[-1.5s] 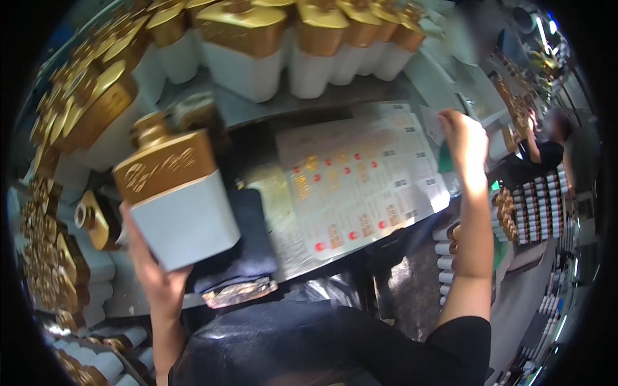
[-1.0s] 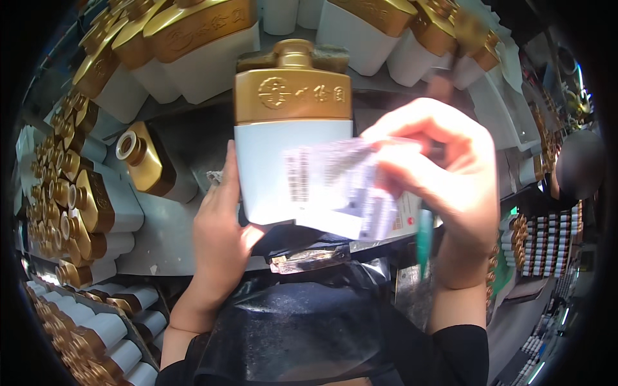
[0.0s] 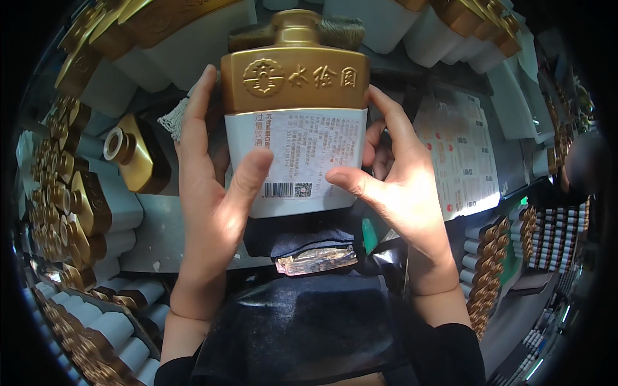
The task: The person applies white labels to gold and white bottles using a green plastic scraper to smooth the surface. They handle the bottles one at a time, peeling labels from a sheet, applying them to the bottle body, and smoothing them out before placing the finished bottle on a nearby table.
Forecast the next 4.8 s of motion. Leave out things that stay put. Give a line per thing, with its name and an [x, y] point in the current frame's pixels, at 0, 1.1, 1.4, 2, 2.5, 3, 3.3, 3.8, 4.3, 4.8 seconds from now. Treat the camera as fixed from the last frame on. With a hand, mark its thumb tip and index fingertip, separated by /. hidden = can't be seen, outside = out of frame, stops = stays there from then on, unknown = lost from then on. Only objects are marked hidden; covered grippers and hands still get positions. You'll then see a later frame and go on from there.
gold and white bottle: [295, 124] [303, 126] [308, 128] [309, 127] [310, 126] [310, 128] [308, 127] [308, 127] [316, 140] [316, 134]
green plastic scraper: [370, 234] [390, 229] [395, 228] [378, 224] [386, 212] [382, 220] [382, 221] [390, 213] [368, 221] [349, 200]
white label with barcode: [301, 159] [312, 165] [312, 165] [321, 165] [319, 160] [319, 163] [318, 164] [319, 164] [295, 174] [301, 161]
left hand: [277, 150]/[216, 75] [302, 215]/[223, 122] [281, 204]/[221, 111] [276, 148]/[230, 90] [284, 119]/[230, 79] [291, 141]/[230, 80] [283, 141]/[229, 79] [277, 148]/[228, 83] [211, 144]/[201, 97] [208, 119]/[210, 80]
right hand: [321, 181]/[362, 92] [383, 146]/[369, 118] [370, 155]/[377, 104] [347, 151]/[370, 99] [343, 120]/[360, 91] [337, 155]/[362, 99] [337, 154]/[359, 96] [347, 140]/[362, 91] [327, 138]/[343, 101] [335, 119]/[341, 94]

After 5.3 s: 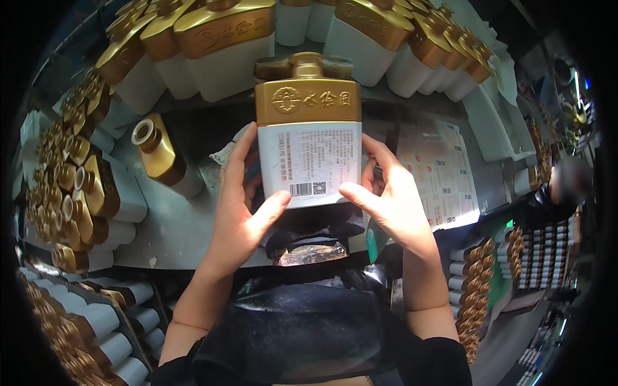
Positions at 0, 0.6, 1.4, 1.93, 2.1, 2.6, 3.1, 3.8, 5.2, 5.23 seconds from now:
green plastic scraper: [374, 241] [405, 210] [303, 221] [357, 148] [346, 218] [312, 119] [344, 110] [230, 229] [403, 166] [401, 164]
left hand: [289, 195]/[254, 126] [292, 189]/[254, 126] [267, 190]/[258, 140] [288, 200]/[257, 140] [287, 201]/[256, 143] [255, 185]/[255, 146] [238, 182]/[242, 149] [195, 180]/[200, 158] [217, 158]/[206, 125] [215, 160]/[206, 128]
right hand: [338, 188]/[358, 138] [394, 144]/[368, 132] [327, 241]/[308, 235] [375, 177]/[368, 168] [369, 222]/[359, 211] [332, 160]/[311, 149] [353, 143]/[345, 127] [251, 250]/[263, 241] [392, 142]/[385, 135] [388, 138]/[382, 132]

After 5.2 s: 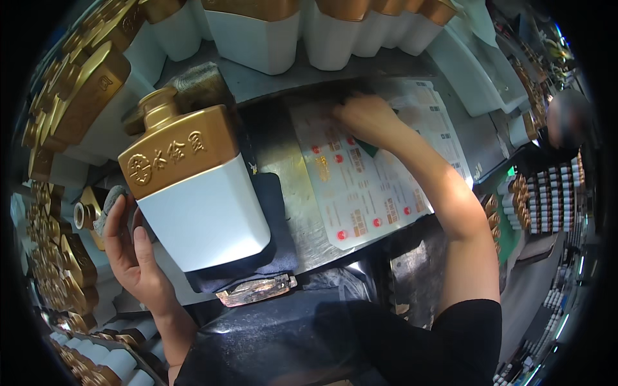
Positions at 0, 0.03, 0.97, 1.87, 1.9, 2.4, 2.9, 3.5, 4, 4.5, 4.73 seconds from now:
green plastic scraper: [367, 147] [364, 144] [354, 141] [285, 271] [286, 270] [286, 271] [287, 277] [290, 339] [285, 340] stops
white label with red logo: hidden hidden hidden [206, 224] [208, 222] [201, 225] [204, 217] [206, 212] stops
left hand: [136, 228]/[118, 198] [136, 229]/[119, 200] [133, 240]/[126, 218] [203, 230]/[142, 173] [205, 229]/[145, 173] [174, 217]/[124, 167] [193, 231]/[192, 199] [184, 229]/[201, 194] [192, 226]/[222, 203] [195, 222]/[225, 204] [196, 221]/[226, 203]
right hand: [346, 121]/[338, 115] [341, 118]/[333, 112] [327, 122]/[328, 117] [245, 202]/[259, 186] [250, 199]/[263, 179] [234, 212]/[257, 136] [240, 221]/[263, 155] [267, 290]/[251, 278] [260, 291]/[242, 274] stops

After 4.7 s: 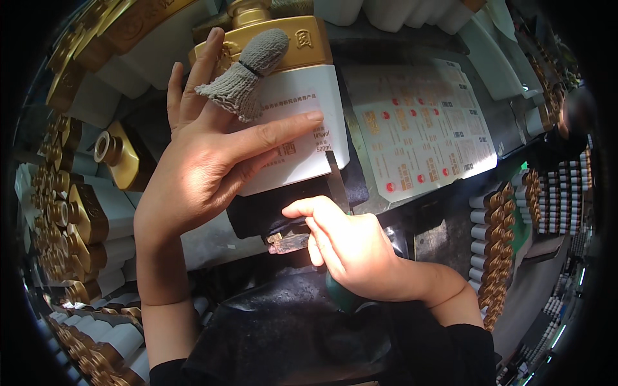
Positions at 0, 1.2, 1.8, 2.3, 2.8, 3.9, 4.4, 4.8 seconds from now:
gold and white bottle: [277, 95] [272, 100] [274, 100] [270, 99] [268, 96] [262, 97] [255, 99] [249, 93]
green plastic scraper: [343, 294] [379, 206] [378, 205] [425, 159] [321, 144] [346, 112] [315, 101] [209, 159]
left hand: [259, 143]/[301, 121] [255, 153]/[204, 90] [264, 153]/[206, 90] [246, 150]/[204, 90] [268, 166]/[212, 93] [261, 161]/[203, 102] [245, 161]/[206, 103] [194, 171]/[183, 127]
right hand: [312, 238]/[296, 213] [322, 140]/[350, 131] [324, 140]/[355, 134] [375, 80]/[375, 95] [332, 146]/[313, 111] [370, 135]/[358, 130] [334, 114]/[317, 87] [262, 180]/[227, 174]

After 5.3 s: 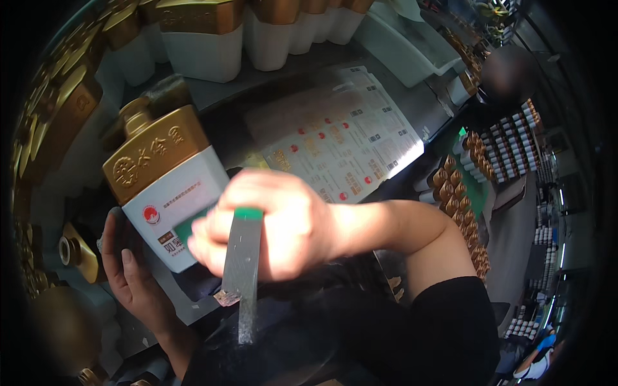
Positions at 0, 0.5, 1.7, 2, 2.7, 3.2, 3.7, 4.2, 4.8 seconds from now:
green plastic scraper: [191, 229] [346, 156] [287, 139] [305, 172] [226, 149] [231, 143] [231, 141] [233, 140] [282, 186]
small gold sticker: hidden hidden hidden [268, 133] [154, 123] [151, 126] [151, 126] [151, 126] [217, 137]
left hand: [121, 249]/[110, 215] [114, 240]/[104, 217] [124, 253]/[122, 231] [112, 221]/[107, 192] [137, 134]/[131, 108] [135, 133]/[133, 111] [139, 136]/[135, 114] [136, 133]/[135, 114] [125, 159]/[127, 126]
right hand: [217, 248]/[218, 238] [323, 129]/[320, 127] [254, 125]/[251, 121] [268, 134]/[273, 131] [159, 114]/[170, 113] [158, 117]/[174, 115] [157, 120]/[173, 115] [163, 115]/[178, 108] [230, 139]/[232, 128]

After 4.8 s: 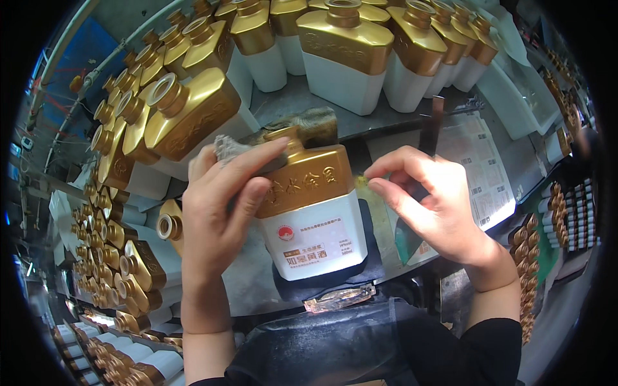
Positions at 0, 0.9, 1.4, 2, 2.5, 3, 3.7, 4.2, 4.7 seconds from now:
gold and white bottle: [308, 207] [308, 207] [309, 207] [326, 200] [305, 299] [479, 331] [499, 342] [508, 322] hidden
green plastic scraper: [407, 239] [438, 248] [448, 253] [439, 228] [371, 295] [468, 357] [493, 350] [494, 336] [535, 225]
left hand: [273, 181]/[275, 147] [221, 162]/[245, 146] [250, 168]/[267, 151] [232, 154]/[264, 137] [225, 222]/[207, 177] [449, 114]/[433, 89] [401, 10]/[380, 19] [342, 21]/[337, 46] [236, 238]/[262, 215]
right hand: [374, 187]/[376, 176] [419, 202]/[417, 198] [433, 209]/[431, 206] [392, 163]/[385, 135] [314, 322]/[314, 279] [488, 334]/[488, 332] [507, 342]/[504, 345] [511, 325]/[508, 324] [544, 187]/[541, 184]

